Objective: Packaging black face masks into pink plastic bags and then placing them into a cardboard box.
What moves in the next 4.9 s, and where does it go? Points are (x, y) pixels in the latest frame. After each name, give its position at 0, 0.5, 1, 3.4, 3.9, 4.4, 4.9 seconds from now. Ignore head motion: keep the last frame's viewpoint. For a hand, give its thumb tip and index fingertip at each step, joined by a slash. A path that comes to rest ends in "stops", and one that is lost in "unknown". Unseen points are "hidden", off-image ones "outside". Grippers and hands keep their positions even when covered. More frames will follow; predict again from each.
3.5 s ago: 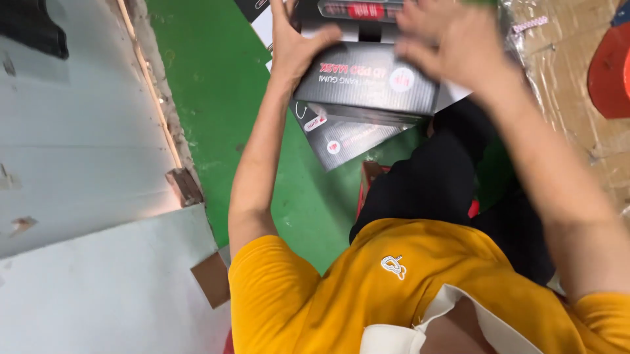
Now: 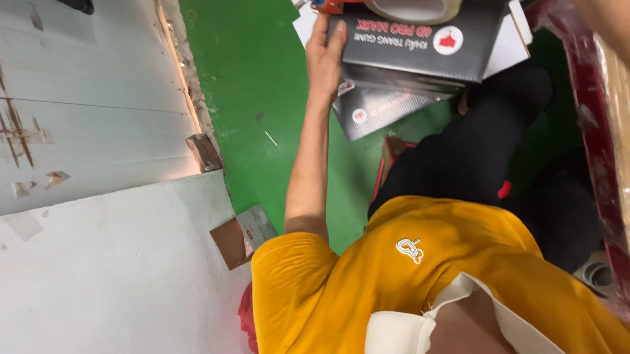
black printed cardboard box with brown interior: (413, 44) (403, 53) (393, 59) (309, 45) (393, 28) (350, 55) (350, 55)
orange tape dispenser: hidden hidden (488, 45) hidden (446, 45) stops
left hand: (340, 25)/(331, 2) (333, 31)/(324, 6) (370, 78)/(387, 19) (335, 115)/(349, 86) (454, 152)/(469, 126) outside outside

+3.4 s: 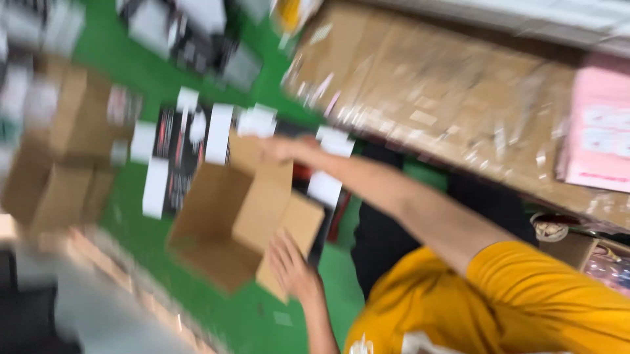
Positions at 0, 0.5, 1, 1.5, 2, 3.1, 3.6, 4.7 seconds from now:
black printed cardboard box with brown interior: (248, 221) (275, 185) (265, 223) stops
stack of black face masks: hidden hidden outside (574, 99) (516, 120) (527, 102) (529, 103) outside
left hand: (292, 258)/(282, 235) (369, 226)/(353, 211) (588, 120)/(592, 63) (539, 125)/(552, 56) (514, 134)/(492, 70) (481, 137)/(456, 82) (420, 98)/(471, 94) unknown
right hand: (257, 158)/(243, 131) outside outside (593, 152)/outside (513, 131)/(525, 92) (571, 103)/(568, 84) (565, 91)/(563, 81) outside

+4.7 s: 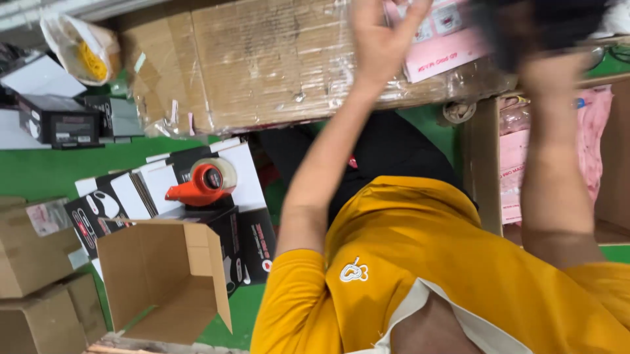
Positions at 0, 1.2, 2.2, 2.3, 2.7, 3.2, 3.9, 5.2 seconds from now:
stack of black face masks: (541, 25) (444, 68) hidden hidden hidden hidden hidden hidden
pink plastic mask bag: hidden (441, 82) (400, 63) (395, 59) (404, 83) (382, 70) (352, 80) (328, 104)
right hand: (500, 42)/(518, 16) (458, 57)/(448, 34) (422, 58)/(405, 50) (409, 49)/(396, 35) (379, 32)/(375, 27) (381, 48)/(387, 34) (359, 53)/(365, 42) (338, 75)/(343, 61)

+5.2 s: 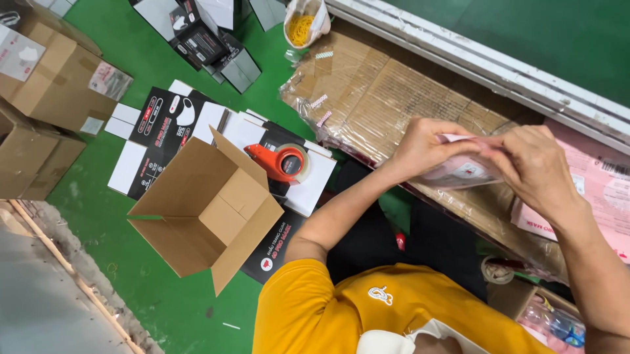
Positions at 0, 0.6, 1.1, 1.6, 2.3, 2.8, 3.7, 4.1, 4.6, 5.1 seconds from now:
pink plastic mask bag: (463, 164) (424, 148) (362, 89) (384, 85) stops
stack of black face masks: hidden hidden hidden (568, 73) (461, 149) (521, 194) outside hidden hidden hidden
pink plastic mask bag: (591, 192) (591, 192) (591, 192) (591, 192) (591, 192) (591, 192) outside (575, 180) (543, 205) (557, 200)
left hand: (475, 148)/(477, 137) (426, 101)/(423, 115) (351, 101)/(318, 65) (476, 137)/(465, 51) (455, 173)/(448, 108) (518, 196)/(550, 148) (614, 176)/outside (616, 208)/outside (569, 200)/(588, 171) (576, 189)/(568, 184)
right hand: (483, 153)/(493, 147) (472, 144)/(489, 152) unknown

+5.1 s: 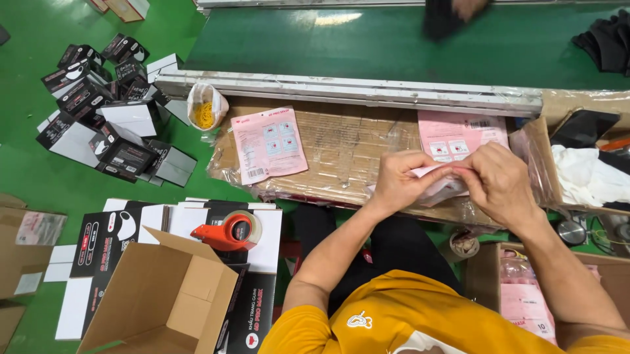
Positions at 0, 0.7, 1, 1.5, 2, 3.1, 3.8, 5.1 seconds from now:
pink plastic mask bag: (438, 183) (425, 192) (424, 195) (410, 200) (331, 155) (306, 151) stops
stack of black face masks: hidden hidden hidden hidden hidden (516, 38) (374, 175) (391, 163)
left hand: (446, 169)/(440, 167) (431, 178)/(430, 172) (429, 178)/(427, 172) (408, 176)/(410, 175) (322, 162)/(294, 134) (390, 130)/(353, 76) (377, 193)/(341, 141) (327, 170)/(350, 159)
right hand: (455, 167)/(464, 166) (440, 179)/(448, 174) (438, 178)/(442, 173) (427, 179)/(433, 174) (364, 135)/(366, 124) (508, 57)/(501, 39) (378, 183)/(381, 145) (403, 151)/(398, 137)

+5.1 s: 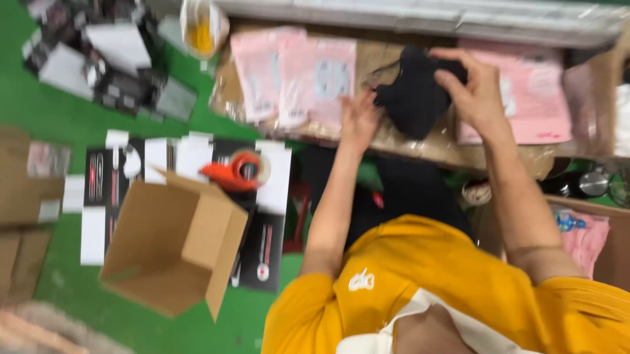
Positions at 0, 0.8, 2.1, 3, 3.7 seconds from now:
stack of black face masks: (418, 91) (408, 92) (558, 73) hidden hidden
pink plastic mask bag: (520, 93) (520, 93) (508, 77) (477, 95) (448, 111)
left hand: (341, 99)/(367, 86) (410, 108)/(404, 63) (541, 83)/(565, 27) (482, 84)/(480, 71) (461, 84)/(454, 87)
right hand: (438, 74)/(434, 56) (403, 103)/(423, 68) (571, 90)/(590, 63) (502, 87)/(509, 68) (471, 89)/(487, 88)

